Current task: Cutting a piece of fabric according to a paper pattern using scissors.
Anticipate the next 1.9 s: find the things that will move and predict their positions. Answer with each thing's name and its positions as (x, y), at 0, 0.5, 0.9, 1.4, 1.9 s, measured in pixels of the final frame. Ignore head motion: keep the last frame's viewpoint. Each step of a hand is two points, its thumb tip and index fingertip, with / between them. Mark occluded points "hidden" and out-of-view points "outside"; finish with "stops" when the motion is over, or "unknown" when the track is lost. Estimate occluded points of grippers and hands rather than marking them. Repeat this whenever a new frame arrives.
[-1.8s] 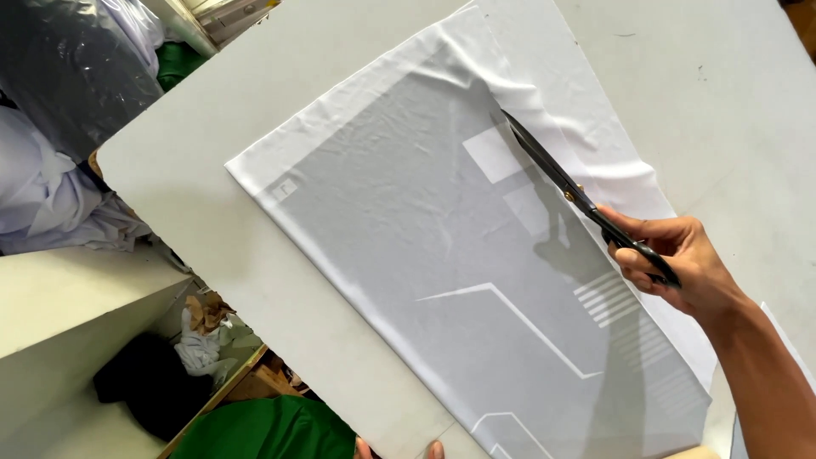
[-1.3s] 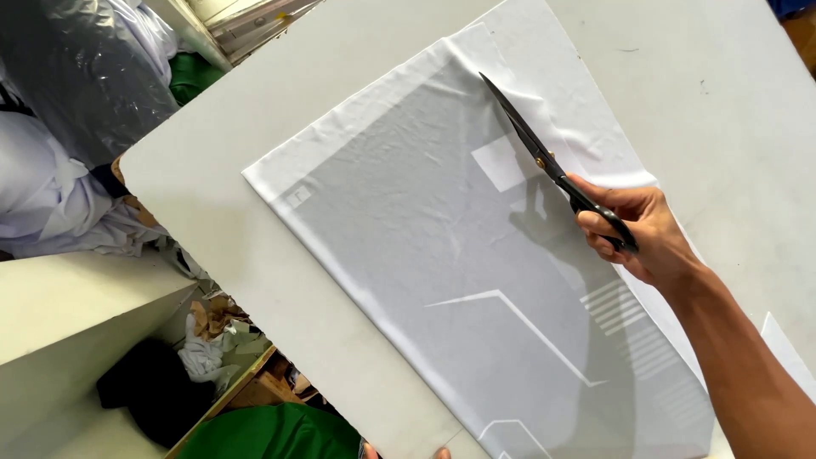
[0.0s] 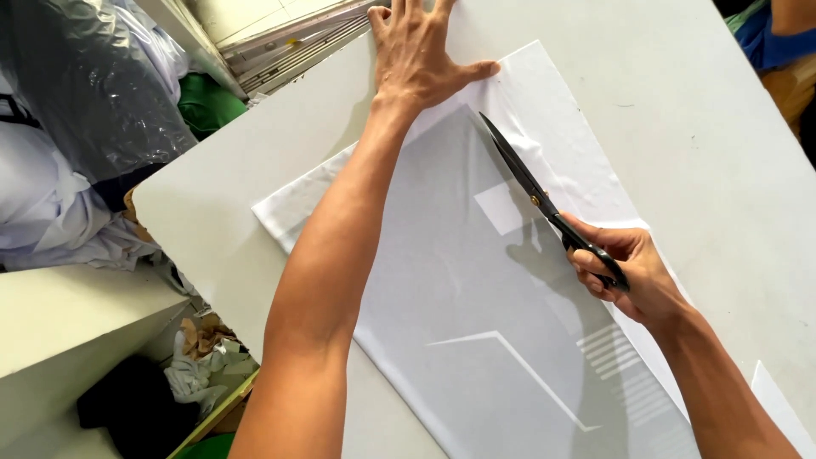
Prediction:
black tailor scissors: (544, 204) (536, 195) (538, 190) (533, 179) (527, 176)
left hand: (500, 68)/(454, 2) (497, 79)/(455, 8) (498, 79)/(453, 22) (500, 76)/(457, 10) (499, 75)/outside
right hand: (582, 265)/(555, 216) (567, 257)/(552, 211) (575, 251)/(550, 206) (569, 236)/(548, 198) (567, 243)/(543, 192)

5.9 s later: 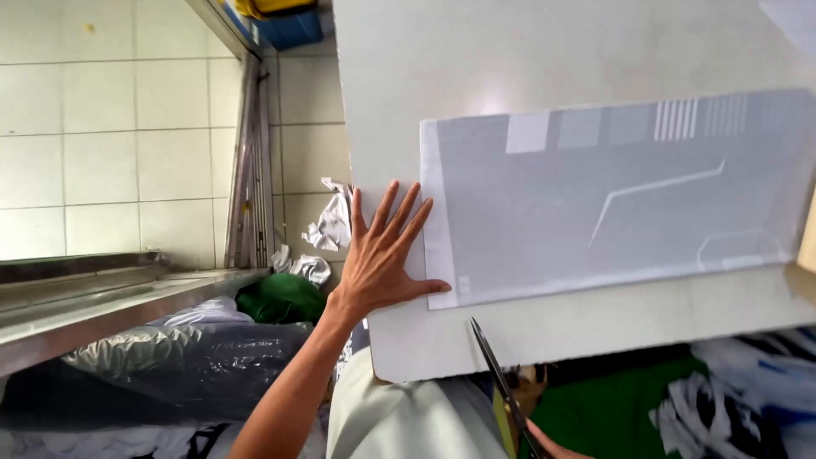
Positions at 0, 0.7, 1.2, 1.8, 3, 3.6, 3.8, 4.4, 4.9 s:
black tailor scissors: hidden (473, 375) (471, 367) (467, 340) (461, 285) (456, 269) (456, 267) (455, 241) (453, 227)
left hand: (452, 291)/(433, 201) (448, 309)/(437, 206) (448, 310)/(436, 206) (444, 311)/(434, 204) (440, 308)/(431, 204) (439, 307)/(431, 202) stops

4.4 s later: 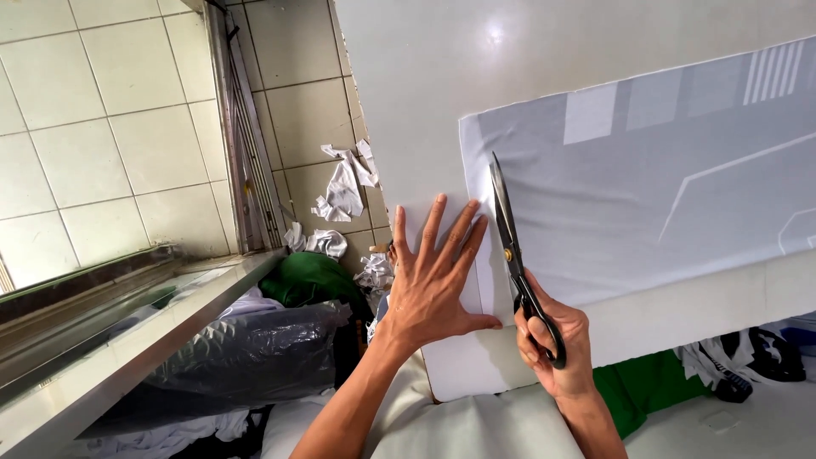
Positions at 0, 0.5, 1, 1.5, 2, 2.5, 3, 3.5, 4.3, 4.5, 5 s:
black tailor scissors: (513, 255) (506, 235) (501, 217) (491, 213) (684, 345) outside outside outside outside outside outside
left hand: (502, 327)/(486, 217) (499, 325)/(483, 219) (500, 329)/(485, 219) (495, 308)/(480, 225) (324, 272)/(315, 261) (753, 343)/(778, 340) outside outside outside outside outside
right hand: (533, 319)/(521, 271) (517, 299)/(515, 251) (518, 278)/(517, 237) (501, 272)/(506, 229) (615, 381)/(649, 332) (797, 445)/outside outside unknown

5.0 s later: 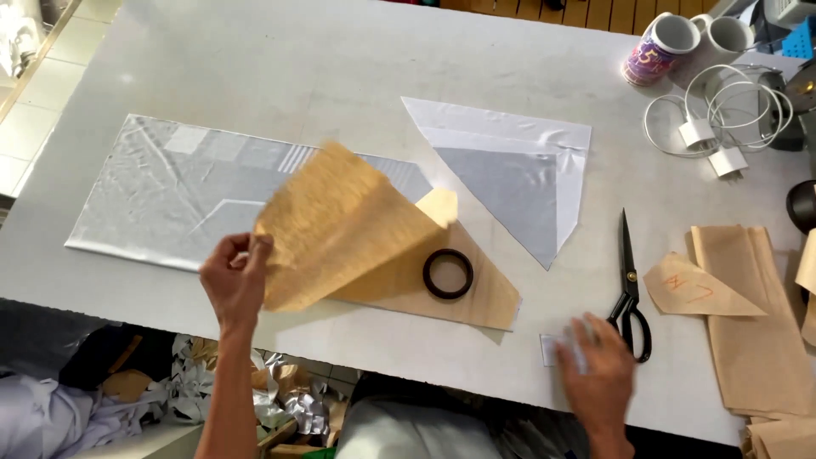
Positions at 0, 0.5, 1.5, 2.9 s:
brown paper pattern marked LM: (376, 242) (361, 235) (377, 238) (447, 253)
dark brown tape roll: (447, 274) (447, 274) (659, 177) (660, 171)
left hand: (267, 237)/(263, 241) (230, 233)/(226, 228) (269, 241)/(264, 230) (423, 262)/(404, 233)
right hand: (562, 343)/(576, 324) (508, 322)/(524, 305) (637, 175)/(675, 179) (498, 304)/(506, 308)

